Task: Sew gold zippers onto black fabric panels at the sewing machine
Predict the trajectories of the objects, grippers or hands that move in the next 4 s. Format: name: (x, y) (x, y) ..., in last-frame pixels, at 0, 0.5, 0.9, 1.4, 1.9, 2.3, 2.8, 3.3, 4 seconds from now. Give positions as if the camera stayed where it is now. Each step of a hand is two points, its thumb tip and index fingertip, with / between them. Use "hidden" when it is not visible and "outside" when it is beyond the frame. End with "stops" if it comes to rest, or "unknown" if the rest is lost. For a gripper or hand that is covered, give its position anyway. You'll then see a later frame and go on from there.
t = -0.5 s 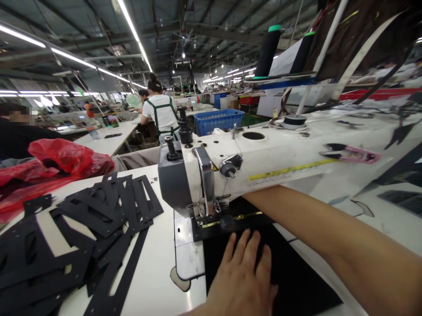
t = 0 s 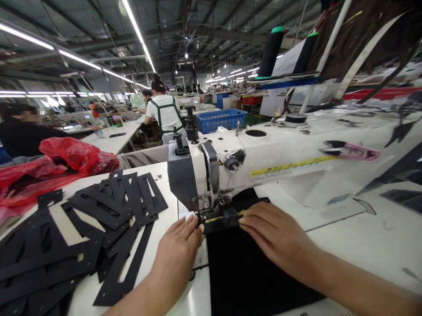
black fabric panel with gold zipper: (254, 263) (251, 262) (251, 264) (249, 262) (250, 266) (250, 265) (250, 262) (252, 265) (248, 248)
left hand: (199, 235)/(205, 229) (199, 236)/(206, 230) (202, 232)/(206, 229) (197, 223)/(200, 225) (198, 227)/(204, 226) (195, 222)/(201, 223) (195, 222)/(201, 224) (194, 221)/(200, 224) (201, 234)/(206, 232)
right hand: (245, 218)/(240, 217) (218, 228)/(210, 230) (218, 227)/(209, 228) (216, 233)/(216, 229) (213, 240)/(207, 233) (214, 240)/(205, 228) (215, 240)/(207, 238) (213, 235)/(208, 228) (215, 232)/(211, 233)

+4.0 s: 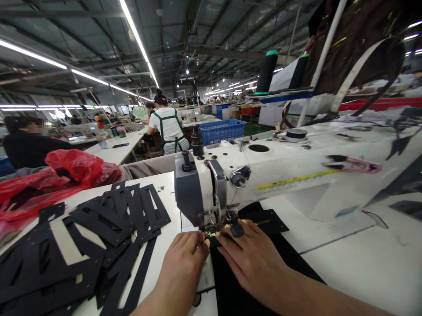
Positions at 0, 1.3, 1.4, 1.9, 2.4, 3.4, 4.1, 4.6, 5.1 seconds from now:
black fabric panel with gold zipper: (257, 268) (256, 270) (255, 269) (247, 266) (235, 301) (237, 307) (249, 297) (260, 286) (259, 285)
left hand: (206, 251)/(212, 249) (202, 240)/(208, 243) (202, 240)/(208, 243) (198, 261)/(209, 257) (204, 303)/(222, 293) (216, 272)/(224, 262) (213, 251)/(220, 253) (205, 309)/(227, 297) (206, 280)/(216, 274)
right hand: (222, 249)/(217, 249) (219, 241)/(212, 243) (219, 241)/(210, 242) (251, 310)/(241, 279) outside/(267, 310) outside/(260, 296) outside (266, 215)/(250, 209) (261, 223)/(253, 226)

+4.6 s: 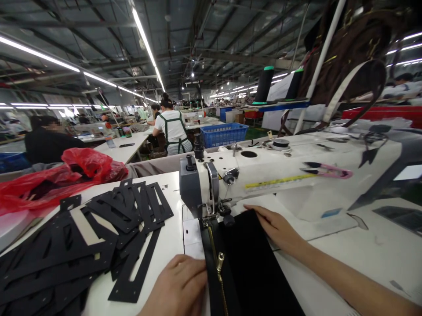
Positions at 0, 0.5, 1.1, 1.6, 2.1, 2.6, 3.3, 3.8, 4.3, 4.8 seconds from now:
black fabric panel with gold zipper: (247, 268) (248, 268) (245, 272) (250, 279) (245, 267) (240, 261) (244, 250) (247, 268) (244, 257) (238, 246)
left hand: (201, 282)/(219, 273) (203, 262)/(212, 258) (200, 260)/(208, 244) (202, 257)/(217, 250) (200, 255)/(217, 246) (207, 283)/(223, 272) (212, 270)/(213, 272) (217, 311)/(227, 304) (218, 297)/(226, 293) (213, 269)/(221, 270)
right hand: (258, 212)/(245, 206) (253, 219)/(246, 221) (236, 223)/(233, 222) (223, 248)/(211, 232) (222, 245)/(210, 230) (235, 268)/(229, 268) (229, 272)/(234, 284) outside/(222, 315) (224, 274)/(214, 245) (220, 252)/(211, 231)

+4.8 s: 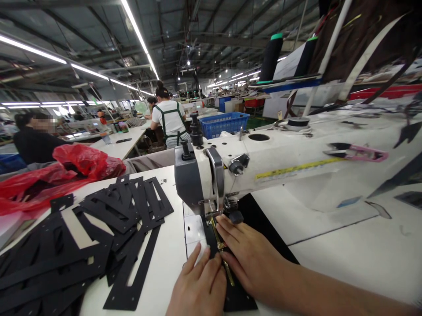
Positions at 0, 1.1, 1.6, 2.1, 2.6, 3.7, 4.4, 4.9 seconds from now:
black fabric panel with gold zipper: (245, 244) (238, 230) (236, 235) (237, 234) (244, 230) (238, 219) (233, 217) (234, 214)
left hand: (219, 273)/(228, 272) (214, 247)/(219, 247) (211, 247)/(218, 247) (212, 248)/(219, 246) (208, 260)/(221, 255) (203, 249)/(214, 247) (207, 233)/(212, 233) (208, 231)/(211, 233)
right hand: (225, 251)/(214, 228) (220, 218)/(217, 220) (218, 218)/(222, 221) unknown

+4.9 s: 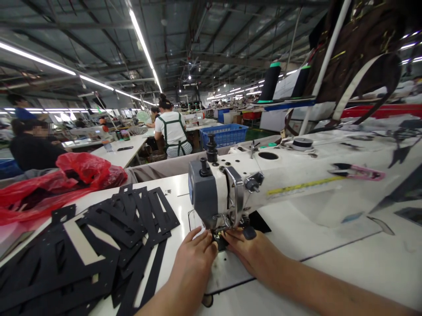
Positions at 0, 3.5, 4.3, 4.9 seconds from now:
black fabric panel with gold zipper: (243, 228) (279, 283) (265, 284) (266, 280)
left hand: (217, 246)/(220, 247) (216, 259)/(220, 249) (218, 254)/(223, 250) (217, 249)/(222, 248)

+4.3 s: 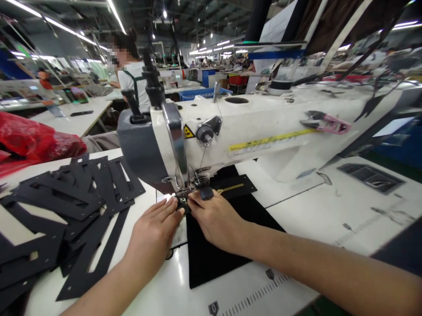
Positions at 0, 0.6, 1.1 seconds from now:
black fabric panel with gold zipper: (221, 237) (222, 233) (221, 226)
left hand: (178, 219)/(185, 214) (179, 214)/(185, 212) (176, 208)/(182, 210)

